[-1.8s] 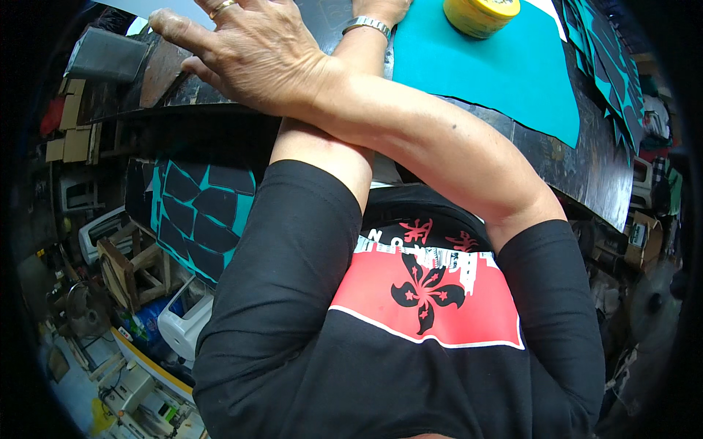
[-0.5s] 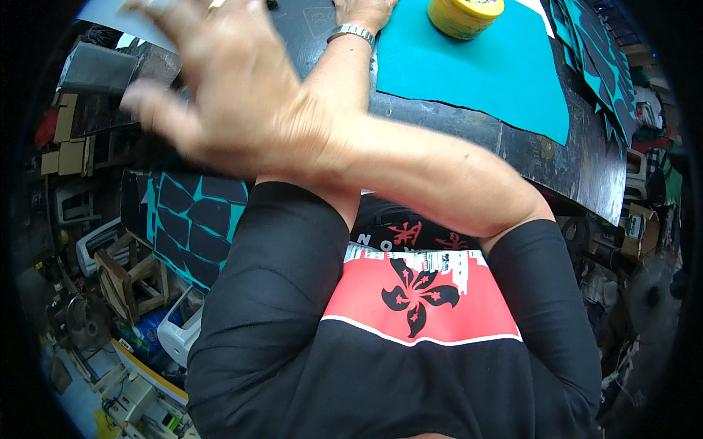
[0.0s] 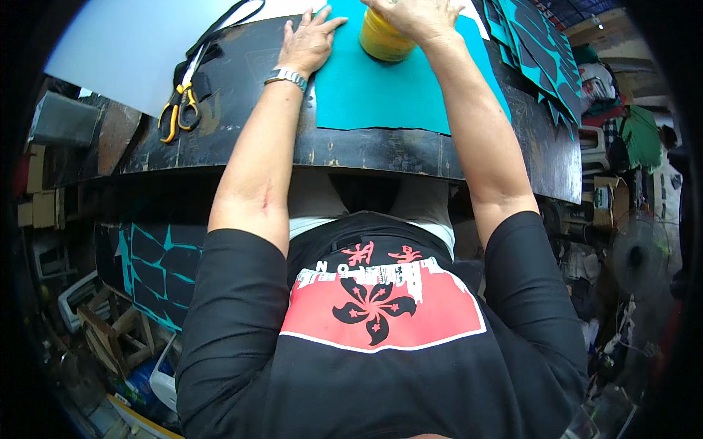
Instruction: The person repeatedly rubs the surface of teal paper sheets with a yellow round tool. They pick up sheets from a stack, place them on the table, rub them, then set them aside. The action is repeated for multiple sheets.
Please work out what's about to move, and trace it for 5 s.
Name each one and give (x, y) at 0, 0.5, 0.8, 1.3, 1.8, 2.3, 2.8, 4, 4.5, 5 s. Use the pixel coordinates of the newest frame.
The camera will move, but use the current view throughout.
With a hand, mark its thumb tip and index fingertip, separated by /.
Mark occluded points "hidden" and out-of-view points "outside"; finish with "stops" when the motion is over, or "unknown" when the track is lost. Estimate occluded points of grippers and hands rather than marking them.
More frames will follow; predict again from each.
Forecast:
yellow round tool: (388, 34) (384, 39) (398, 85) (443, 40) (484, 122) (505, 94) (412, 84) (485, 111) (519, 105) (506, 78)
teal sheet with black patches on one side: (395, 77) (391, 81) (383, 70) (399, 72) (412, 70) (419, 74) (382, 61) (411, 77) (409, 71) (380, 54)
left hand: (339, 36)/(338, 18) (344, 39)/(339, 17) (351, 41)/(340, 18) (380, 60)/(379, 34) (395, 69)/(382, 34) (396, 70)/(380, 35) (344, 53)/(350, 25) (343, 65)/(354, 38) (410, 163)/(426, 132) (405, 166)/(419, 125)
right hand: outside (375, 10)/outside (395, 98)/(407, 54) (442, 16)/(447, 11) (474, 126)/(504, 89) (500, 97)/(522, 68) (399, 109)/(417, 55) (476, 116)/(499, 78) (506, 105)/(535, 80) (493, 71)/(526, 50)

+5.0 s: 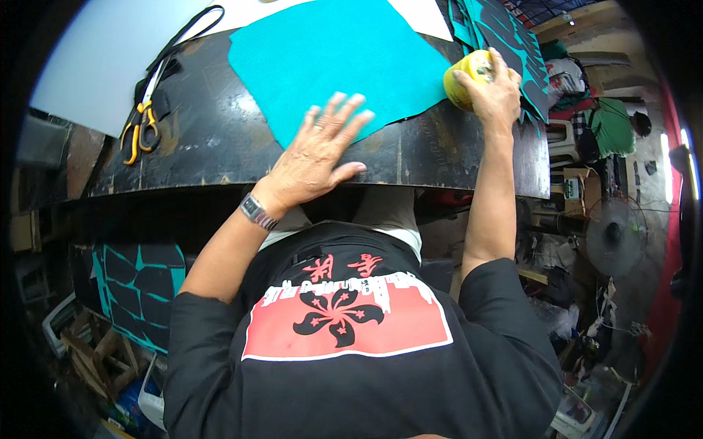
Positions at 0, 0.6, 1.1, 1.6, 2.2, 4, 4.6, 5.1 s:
yellow round tool: (468, 80) (438, 103) (259, 81) (348, 33) (522, 130) (509, 126) (513, 120) (512, 119)
teal sheet with black patches on one side: (335, 64) (329, 79) (365, 71) (327, 82) (340, 92) (504, 47) stops
teal sheet with black patches on one side: (137, 291) (137, 291) (137, 291) (137, 291) (137, 291) (137, 291) (137, 291) (140, 307)
left hand: (364, 176)/(376, 134) (325, 199)/(346, 150) (328, 199)/(344, 151) (333, 187)/(337, 122) (289, 172)/(310, 155) (324, 150)/(325, 138) (184, 266)/(149, 264) (173, 276)/(157, 270)
right hand: (454, 73)/(490, 50) (421, 107)/(454, 70) (259, 108)/(251, 50) (332, 43)/(354, 3) (468, 136)/(516, 95) (526, 99)/(542, 94) (522, 103)/(533, 100) (519, 102)/(534, 100)

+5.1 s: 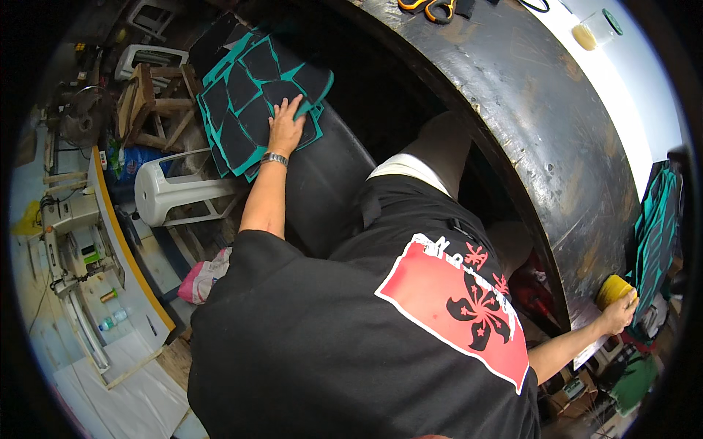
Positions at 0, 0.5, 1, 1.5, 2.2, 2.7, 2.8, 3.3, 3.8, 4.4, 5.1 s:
yellow round tool: (616, 293) (616, 289) (604, 331) (608, 269) (617, 145) (609, 112) (587, 65) (635, 212) (598, 116) (604, 145) (626, 218)
teal sheet with black patches on one side: (261, 99) (290, 79) (547, 136) (589, 250) (598, 228) (597, 215) (600, 210) (597, 206) (596, 206) (580, 182) (584, 182)
left hand: (307, 114)/(299, 95) (203, 62)/(212, 56) outside (561, 154)/(592, 130) (539, 203)/(565, 180) (525, 199)/(554, 176) (527, 196)/(554, 172) (511, 197)/(541, 175) (514, 199)/(542, 175) (491, 174)/(485, 177) (503, 169)/(496, 174)
right hand: (632, 288)/(637, 298) (619, 280)/(636, 293) (612, 319)/(623, 333) (597, 256)/(630, 260) (602, 134)/(629, 130) (586, 101)/(619, 101) (562, 64)/(595, 54) (630, 190)/(654, 202) (571, 117)/(606, 97) (579, 136)/(619, 127) (620, 199)/(647, 206)

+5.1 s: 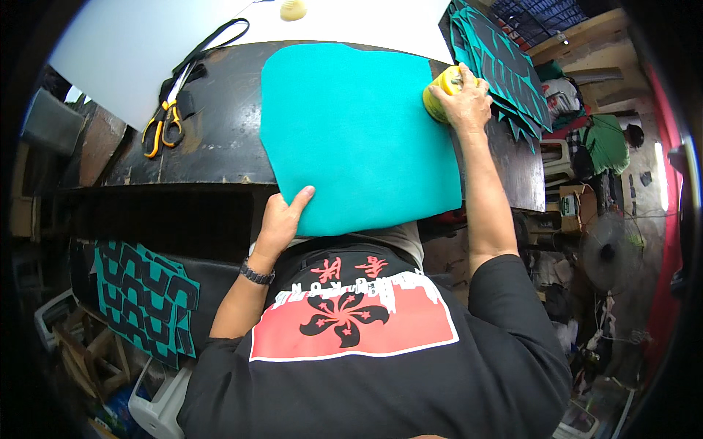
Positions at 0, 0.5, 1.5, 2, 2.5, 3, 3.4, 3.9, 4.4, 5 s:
yellow round tool: (446, 94) (320, 67) (292, 35) (406, 74) (394, 110) (458, 136) (436, 91) (333, 56) (466, 114) (318, 78)
teal sheet with black patches on one side: (358, 140) (352, 149) (353, 147) (358, 144) (357, 146) (387, 93) (377, 101) (394, 100) (377, 105) (391, 99)
left hand: (310, 190)/(313, 195) (299, 190)/(305, 199) (303, 189)/(306, 195) (303, 187)/(307, 194) (300, 188)/(306, 192) (312, 132)/(310, 121) (326, 151)/(332, 124) (330, 159)/(333, 134) (292, 137)/(293, 118) (277, 71)/(284, 55)
right hand: (426, 90)/(455, 64) (307, 85)/(318, 43) (280, 47)/(291, 9) (385, 79)/(412, 49) (377, 131)/(391, 85) (441, 138)/(479, 110) (413, 90)/(441, 61) (323, 75)/(335, 33) (451, 109)/(481, 84) (300, 93)/(308, 47)

